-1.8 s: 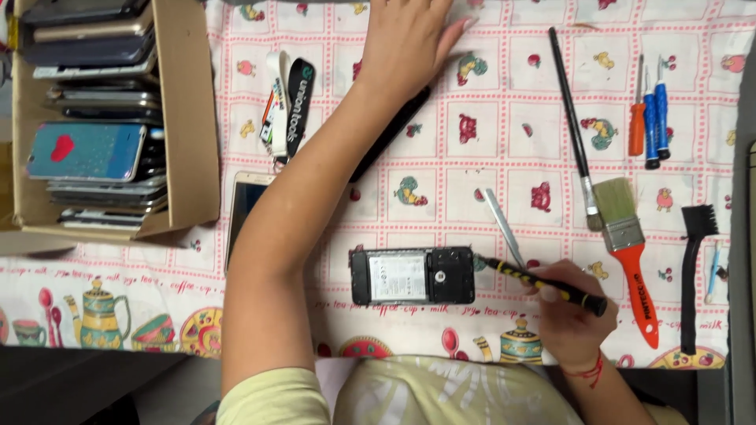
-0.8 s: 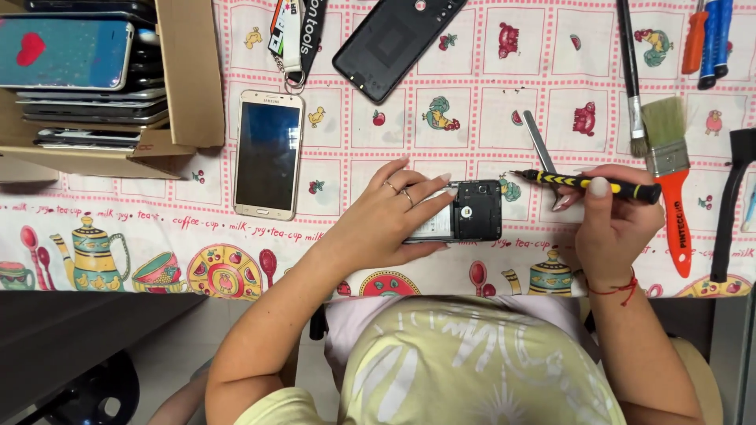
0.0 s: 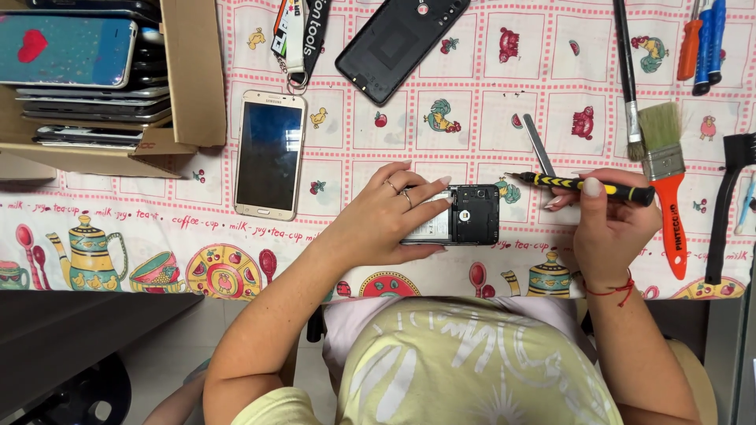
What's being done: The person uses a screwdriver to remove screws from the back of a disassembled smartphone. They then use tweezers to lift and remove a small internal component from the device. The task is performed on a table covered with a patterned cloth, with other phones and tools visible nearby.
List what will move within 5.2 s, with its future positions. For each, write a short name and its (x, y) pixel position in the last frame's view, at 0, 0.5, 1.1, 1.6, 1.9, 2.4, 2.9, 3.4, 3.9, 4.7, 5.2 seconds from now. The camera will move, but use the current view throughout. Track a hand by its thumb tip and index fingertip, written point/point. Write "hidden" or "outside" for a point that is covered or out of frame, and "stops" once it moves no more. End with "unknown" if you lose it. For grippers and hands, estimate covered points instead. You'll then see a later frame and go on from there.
black and yellow screwdriver: (582, 187) (583, 194) (579, 191) (574, 187) (574, 187) (576, 188) (576, 195) (573, 196) stops
right hand: (591, 177)/(589, 182) (596, 186)/(588, 187) (589, 182)/(587, 187) (584, 179)/(583, 184) (585, 178)/(582, 184) (586, 180)/(583, 186) (590, 187)/(583, 188) (581, 189)/(575, 192) stops

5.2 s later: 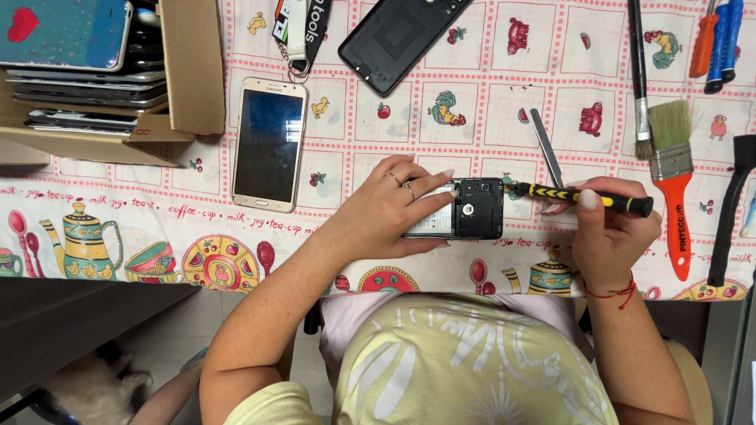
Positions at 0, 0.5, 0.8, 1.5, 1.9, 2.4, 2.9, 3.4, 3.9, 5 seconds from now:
black and yellow screwdriver: (578, 196) (578, 197) (576, 197) (560, 171) (548, 167) (547, 164) (548, 166) (546, 163) (545, 168) (546, 178)
disassembled black smartphone: (452, 208) (452, 208) (452, 208) (446, 209) (443, 208) (440, 209) (441, 208) (440, 209) (440, 209) (433, 207)
left hand: (448, 239)/(449, 198) (447, 238)/(449, 198) (447, 239)/(449, 198) (444, 242)/(455, 200) (441, 242)/(459, 205) stops
right hand: (589, 191)/(587, 188) (588, 193)/(584, 188) (583, 194)/(581, 187) (570, 184)/(567, 163) (554, 167)/(567, 161) (542, 185)/(579, 152) (543, 186)/(570, 156) (544, 168)/(591, 153) (538, 179)/(597, 161) (547, 187)/(592, 173)

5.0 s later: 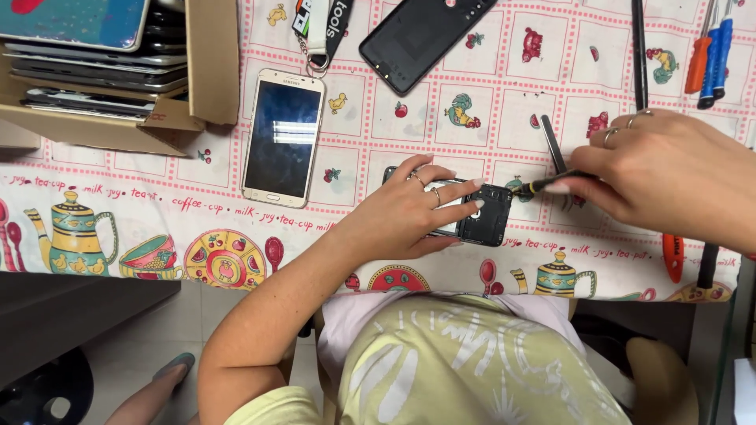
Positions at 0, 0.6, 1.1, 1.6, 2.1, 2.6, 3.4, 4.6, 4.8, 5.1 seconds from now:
right hand: (562, 189)/(604, 176) (569, 192)/(596, 170) (557, 197)/(587, 170) (561, 195)/(585, 180) (558, 191)/(613, 192) (557, 193)/(622, 187) (568, 201)/(590, 188) (552, 202)/(593, 197) (566, 204)/(585, 192) (559, 195)/(586, 180)

